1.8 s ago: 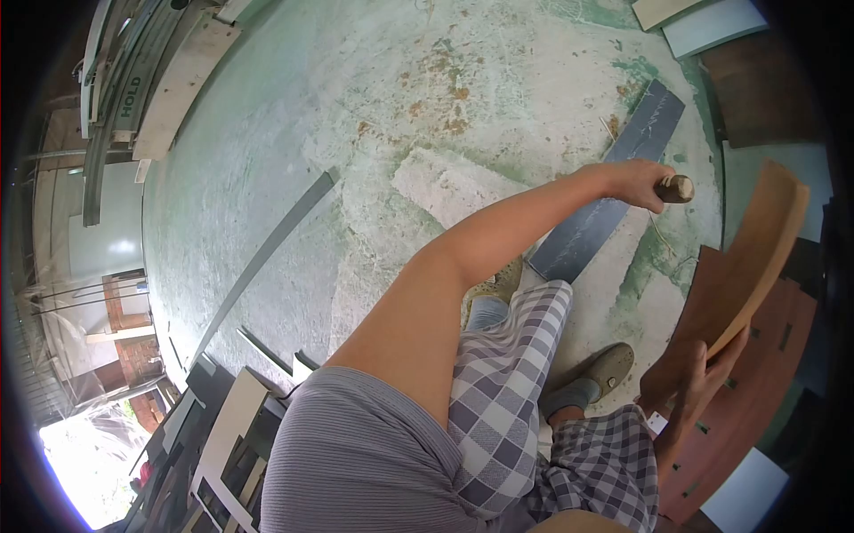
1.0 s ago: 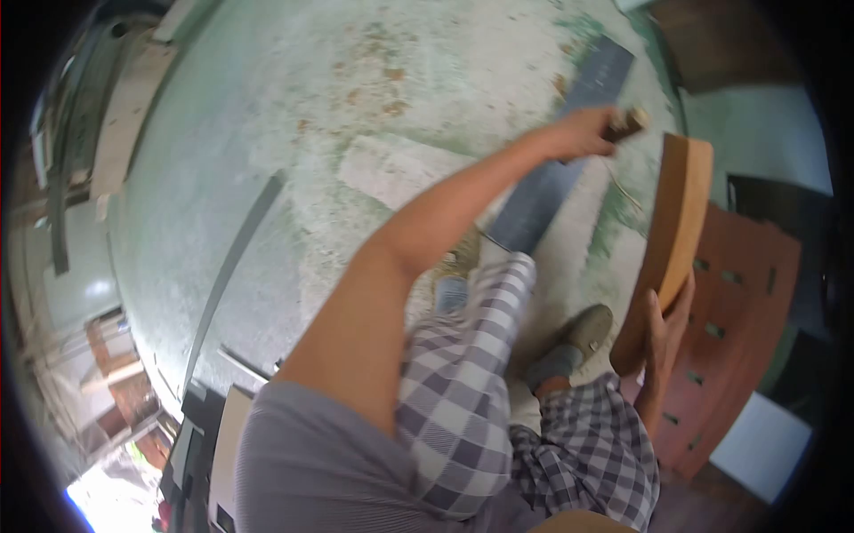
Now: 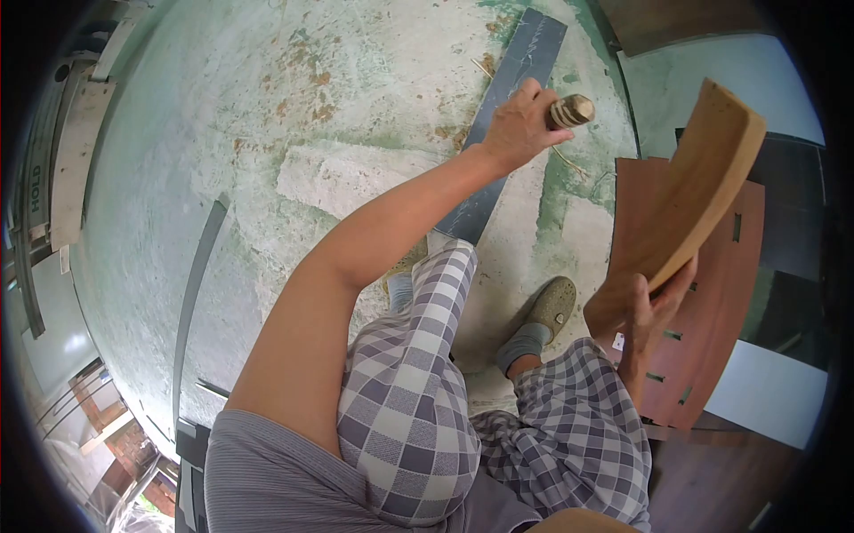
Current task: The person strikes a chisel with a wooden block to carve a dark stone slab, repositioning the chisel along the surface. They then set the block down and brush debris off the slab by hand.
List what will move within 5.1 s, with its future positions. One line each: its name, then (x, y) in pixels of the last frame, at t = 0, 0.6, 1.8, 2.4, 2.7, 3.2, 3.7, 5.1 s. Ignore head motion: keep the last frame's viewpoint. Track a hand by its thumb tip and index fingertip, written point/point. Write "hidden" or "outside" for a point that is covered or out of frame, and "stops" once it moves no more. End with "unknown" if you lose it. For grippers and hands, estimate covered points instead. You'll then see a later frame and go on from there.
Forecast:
wooden-handled chisel: (559, 116) (567, 115) (480, 82) (464, 93) (469, 96) (491, 120) (472, 86) (514, 171)
long wooden block: (683, 207) (611, 205) (618, 217) (538, 33) (524, 42) (482, 55) (648, 114) (505, 269)
left hand: (568, 137)/(556, 102) (572, 134)/(560, 106) (500, 90)/(478, 70) (483, 102)/(472, 87) (489, 111)/(479, 93) (485, 109)/(478, 98) (490, 95)/(485, 81) (516, 184)/(539, 161)
right hand: (636, 271)/(686, 235) (601, 250)/(642, 208) (604, 256)/(642, 220) (619, 101)/outside (596, 128)/(606, 56) (588, 143)/(564, 30) (658, 182)/(681, 107) (568, 300)/(584, 244)

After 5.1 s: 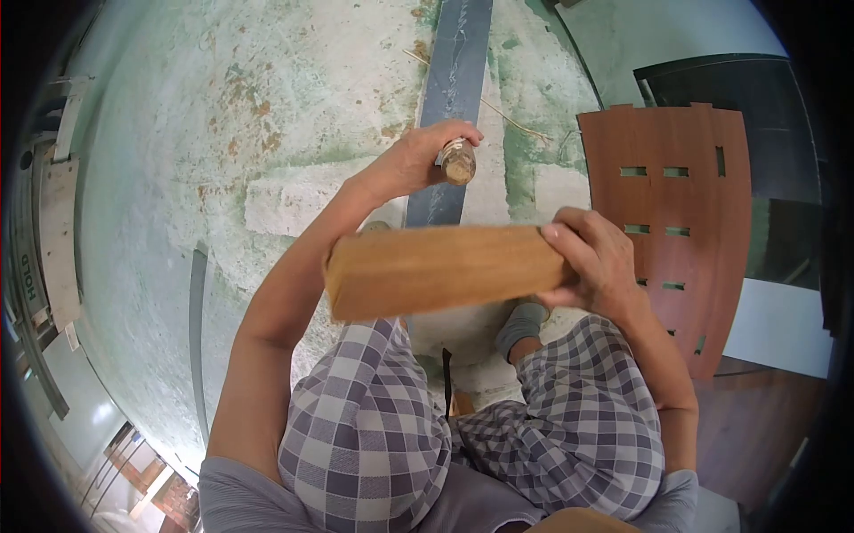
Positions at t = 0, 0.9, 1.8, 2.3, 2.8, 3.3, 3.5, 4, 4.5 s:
wooden-handled chisel: (456, 159) (424, 80) (431, 71) (435, 72) (442, 64) (476, 61) stops
long wooden block: (460, 268) (613, 110) (614, 77) (580, 72) (605, 97) (628, 97) (622, 94) (638, 90) (604, 110)
left hand: (463, 170)/(480, 141) (443, 98)/(444, 76) (446, 91)/(449, 71) (450, 89)/(451, 72) (455, 87)/(461, 67) (501, 81)/(483, 55) (499, 78)/(477, 48) (500, 75)/(482, 42) (495, 71)/(476, 41)
right hand: (541, 284)/(537, 224) (614, 166)/(640, 120) (614, 107)/(644, 36) (581, 122)/(598, 41) (614, 143)/(637, 92) (632, 154)/(656, 92) (629, 157)/(655, 96) (641, 151)/(671, 95) (613, 153)/(632, 107)

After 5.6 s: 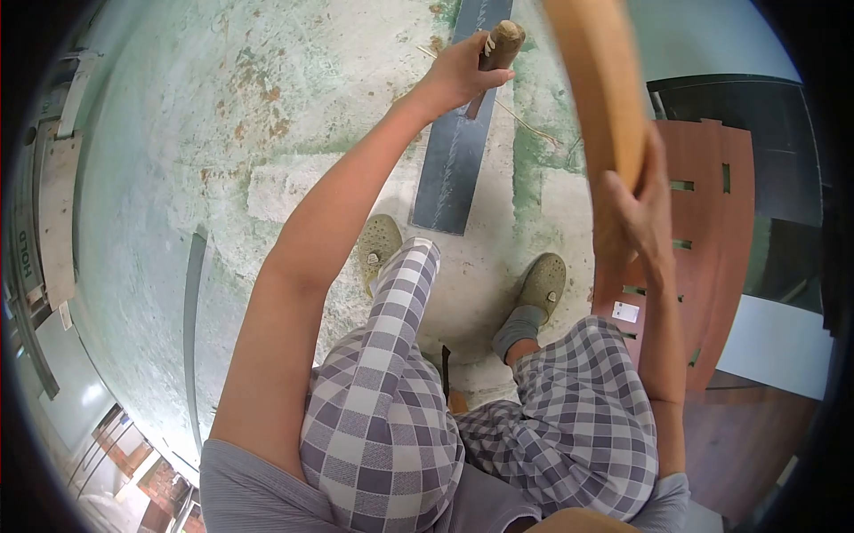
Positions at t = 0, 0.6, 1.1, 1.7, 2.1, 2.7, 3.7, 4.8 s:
wooden-handled chisel: (495, 61) (488, 61) (485, 60) (477, 62) (475, 65) (481, 71) stops
long wooden block: (607, 120) (585, 142) (583, 145) (578, 151) (580, 152) (570, 149) (581, 149) (592, 122)
left hand: (510, 76)/(492, 56) (510, 76)/(488, 52) (504, 78)/(482, 51) (497, 81)/(479, 57) (501, 85)/(482, 64) (508, 88)/(486, 61) (500, 85)/(479, 60) (499, 90)/(480, 67)
right hand: (608, 170)/(637, 112) (594, 189)/(616, 137) (591, 192)/(612, 142) (585, 195)/(607, 148) (588, 195)/(609, 148) (580, 202)/(603, 150) (587, 197)/(608, 148) (589, 206)/(622, 139)

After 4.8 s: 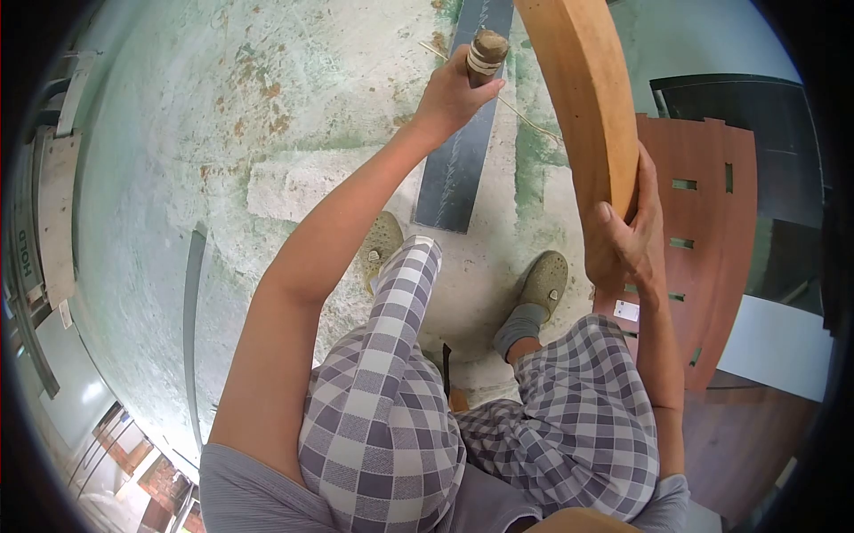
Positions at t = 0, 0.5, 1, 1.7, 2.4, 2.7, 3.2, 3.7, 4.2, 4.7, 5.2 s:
wooden-handled chisel: (482, 69) (477, 77) (473, 84) (476, 94) (475, 76) (473, 73) (474, 70) (475, 75) (475, 74) (469, 89) (474, 45)
long wooden block: (596, 120) (562, 151) (553, 154) (560, 151) (571, 149) (569, 151) (578, 143) (576, 144) (578, 137) (551, 149) (543, 154)
right hand: (593, 205)/(626, 137) (578, 216)/(598, 154) (573, 226)/(598, 159) (576, 224)/(600, 157) (583, 220)/(607, 156) (583, 221)/(605, 158) (589, 219)/(613, 152) (588, 218)/(610, 152) (589, 219)/(614, 149) (571, 223)/(594, 155) (561, 224)/(584, 156)

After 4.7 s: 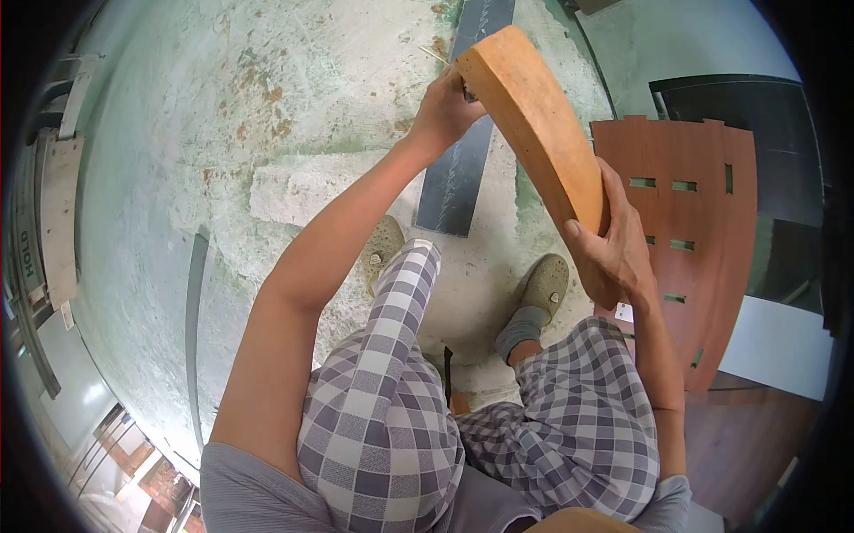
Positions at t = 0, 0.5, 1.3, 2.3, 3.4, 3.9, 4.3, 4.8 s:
wooden-handled chisel: (468, 93) (474, 50) (478, 85) (474, 88) (481, 98) (483, 93) (479, 111) (479, 108)
long wooden block: (550, 152) (541, 157) (566, 133) (557, 147) (558, 155) (576, 136) (548, 157) (556, 155)
left hand: (492, 101)/(483, 76) (492, 93)/(488, 68) (499, 102)/(488, 79) (498, 103)/(487, 80) (499, 112)/(487, 91) (501, 112)/(492, 92) (500, 116)/(498, 98) (498, 114)/(497, 98)
right hand: (570, 226)/(592, 158) (560, 227)/(583, 159) (584, 206)/(609, 140) (573, 214)/(601, 149) (572, 224)/(596, 162) (588, 240)/(616, 158) (569, 229)/(591, 163) (580, 239)/(593, 167)

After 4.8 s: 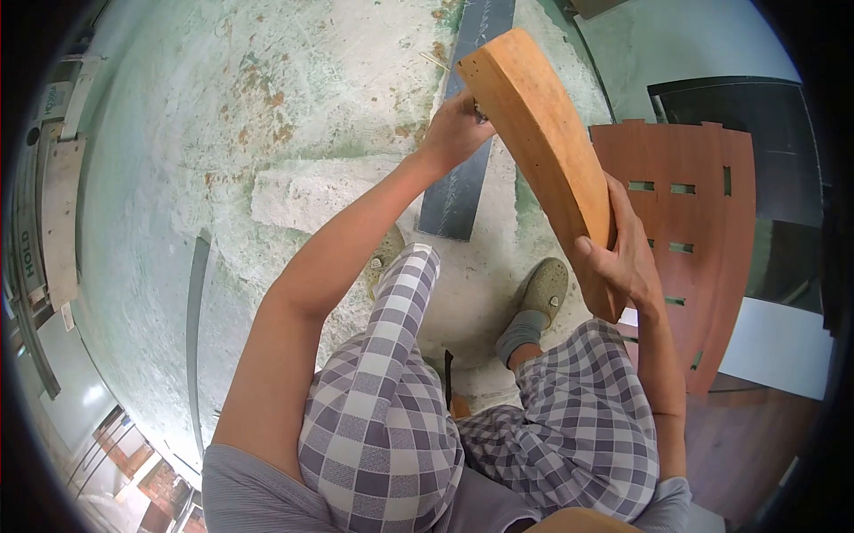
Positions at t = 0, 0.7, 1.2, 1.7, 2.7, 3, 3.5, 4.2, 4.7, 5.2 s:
long wooden block: (555, 160) (554, 173) (553, 169) (567, 169) (561, 181) (576, 184) (574, 189) (568, 191) (576, 194) (634, 128)
right hand: (578, 243)/(591, 171) (573, 238)/(590, 175) (572, 238)/(589, 173) (579, 227)/(594, 170) (572, 226)/(589, 181) (581, 224)/(599, 180) (581, 223)/(599, 185) (577, 224)/(595, 186) (581, 222)/(599, 186) (618, 220)/(647, 151)

